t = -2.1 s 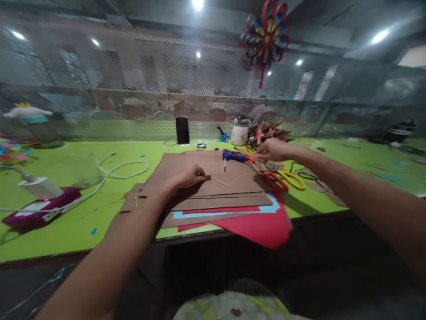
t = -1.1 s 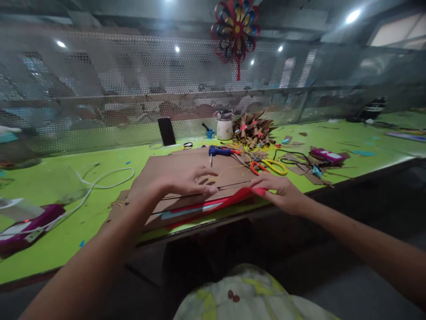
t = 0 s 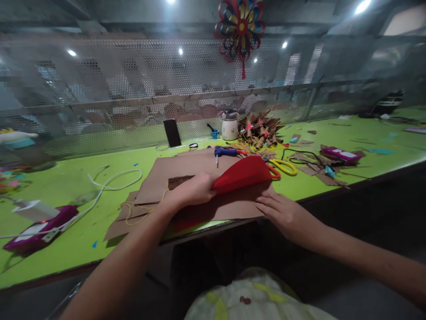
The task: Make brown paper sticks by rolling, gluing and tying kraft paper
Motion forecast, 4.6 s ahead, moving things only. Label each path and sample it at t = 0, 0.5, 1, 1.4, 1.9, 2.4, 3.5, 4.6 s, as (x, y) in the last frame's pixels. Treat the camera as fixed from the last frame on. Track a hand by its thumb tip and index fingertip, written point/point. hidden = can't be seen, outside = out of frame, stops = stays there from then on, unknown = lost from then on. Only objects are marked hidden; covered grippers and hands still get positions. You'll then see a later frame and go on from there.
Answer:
small square kraft paper sheet: hidden hidden (246, 198) (242, 198) (237, 198) (236, 199) (317, 108) (204, 178)
stack of brown, blue and red paper sheets: (205, 180) (205, 181) (205, 179) (204, 178) (204, 178) (204, 178) (204, 192) (207, 195)
left hand: (216, 191)/(219, 192) (225, 191)/(223, 189) (218, 192)/(216, 194) (216, 189)/(220, 189) (216, 190)/(220, 189) (215, 190)/(218, 190) (240, 235)/(244, 202) (195, 165)/(199, 165)
right hand: (271, 216)/(254, 209) (261, 185)/(257, 189) (283, 189)/(276, 175) (263, 214)/(252, 208) (255, 208)/(248, 205) (258, 207)/(254, 206) (324, 158)/(320, 150) (240, 158)/(229, 152)

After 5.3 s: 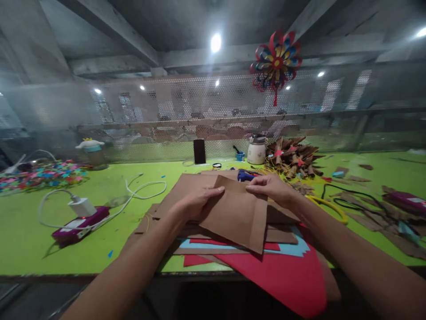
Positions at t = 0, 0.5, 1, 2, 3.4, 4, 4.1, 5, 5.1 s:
folded brown paper stick: hidden hidden hidden (214, 202) (219, 205) (213, 217) (211, 218) (214, 218) (215, 218)
small square kraft paper sheet: (236, 213) (235, 198) (234, 185) (254, 158) (234, 200) (228, 204) (228, 204) (216, 205) (217, 204)
yellow string: hidden hidden hidden (240, 206) (246, 199) (232, 219) (231, 218) hidden hidden
left hand: (225, 190)/(231, 195) (209, 173)/(217, 189) (215, 183)/(216, 180) (215, 208)/(216, 203) (219, 206)/(221, 208) (216, 218)/(219, 219) (214, 218)/(217, 220) (207, 220)/(210, 224) (207, 219)/(212, 218)
right hand: (248, 189)/(250, 194) (250, 181)/(254, 185) (252, 176)/(253, 175) (267, 165)/(268, 161) (250, 217)/(244, 219) (244, 225)/(244, 231) (243, 222)/(244, 229) (227, 217)/(228, 220) (228, 217)/(228, 219)

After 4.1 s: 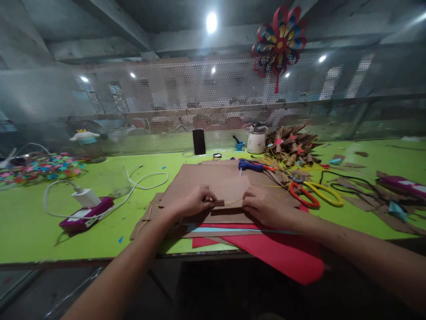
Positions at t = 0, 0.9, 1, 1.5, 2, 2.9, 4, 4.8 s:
folded brown paper stick: (216, 204) (219, 204) (219, 204) (219, 204) (222, 204) (223, 196) (219, 196) (220, 202)
small square kraft paper sheet: (231, 191) (219, 192) (220, 192) (220, 191) (222, 192) hidden hidden hidden
blue hot glue gun: (251, 165) (251, 165) (251, 165) (251, 165) (251, 165) (251, 165) (246, 139) (247, 188)
left hand: (218, 204)/(221, 206) (211, 206)/(215, 210) (211, 205)/(216, 205) (210, 209)/(213, 206) (217, 209)/(214, 209) (222, 201)/(220, 202) (218, 199)/(219, 202) (221, 203)/(221, 205)
right hand: (246, 206)/(247, 213) (230, 203)/(231, 205) (231, 203)/(231, 205) (234, 200)/(233, 203) (234, 201)/(235, 205) (240, 217)/(238, 215) (243, 149)/(243, 153) (254, 196)/(258, 200)

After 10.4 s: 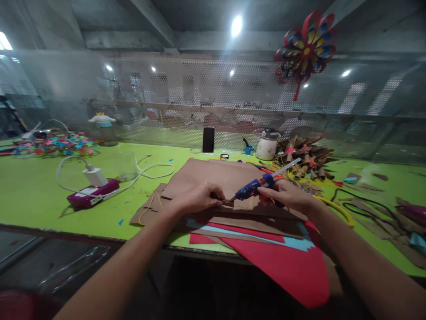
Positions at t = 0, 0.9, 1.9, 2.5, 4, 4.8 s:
left hand: (222, 204)/(226, 203) (220, 201)/(224, 197) (219, 198)/(222, 196) stops

